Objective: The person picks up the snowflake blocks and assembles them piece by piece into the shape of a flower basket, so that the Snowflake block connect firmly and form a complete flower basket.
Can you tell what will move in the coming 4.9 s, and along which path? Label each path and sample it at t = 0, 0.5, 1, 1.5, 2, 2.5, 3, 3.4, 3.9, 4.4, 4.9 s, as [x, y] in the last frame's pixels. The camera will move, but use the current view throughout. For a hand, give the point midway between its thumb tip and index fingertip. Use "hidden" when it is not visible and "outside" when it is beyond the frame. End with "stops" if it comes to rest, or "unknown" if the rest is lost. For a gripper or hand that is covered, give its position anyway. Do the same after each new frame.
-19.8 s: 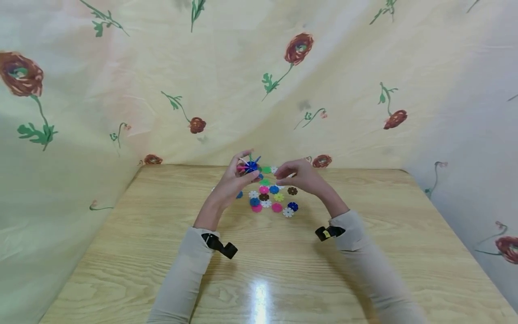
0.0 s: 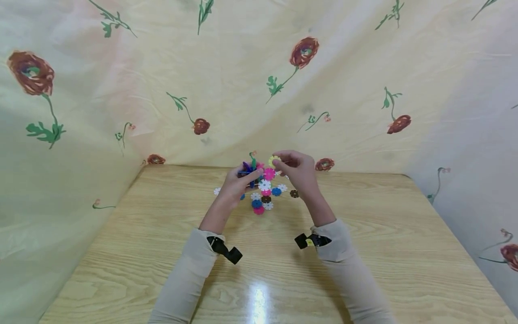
white snowflake block: [265, 185] [265, 188] [266, 188] [268, 193] [264, 190] [250, 186] [243, 185] [244, 183] [244, 186] hidden hidden
pink snowflake block: [270, 174] [271, 178] [272, 178] [275, 182] [272, 181] [260, 181] [254, 182] [255, 180] [253, 184] stops
yellow snowflake block: [273, 162] [270, 167] [270, 166] [271, 170] [270, 168] [264, 171] [261, 173] [262, 172] [263, 178] stops
brown snowflake block: [295, 193] [295, 193] [295, 193] [295, 193] [295, 193] [295, 193] [295, 193] [294, 191] [290, 182] [271, 165] [268, 166]
left hand: [269, 168] [270, 168] [271, 168] [274, 173] [270, 167] [261, 163] [258, 161] [261, 161] stops
right hand: [282, 158] [277, 163] [277, 163] [278, 166] [278, 165] [276, 163] [301, 188] [302, 193] [297, 181] [281, 162] [278, 163]

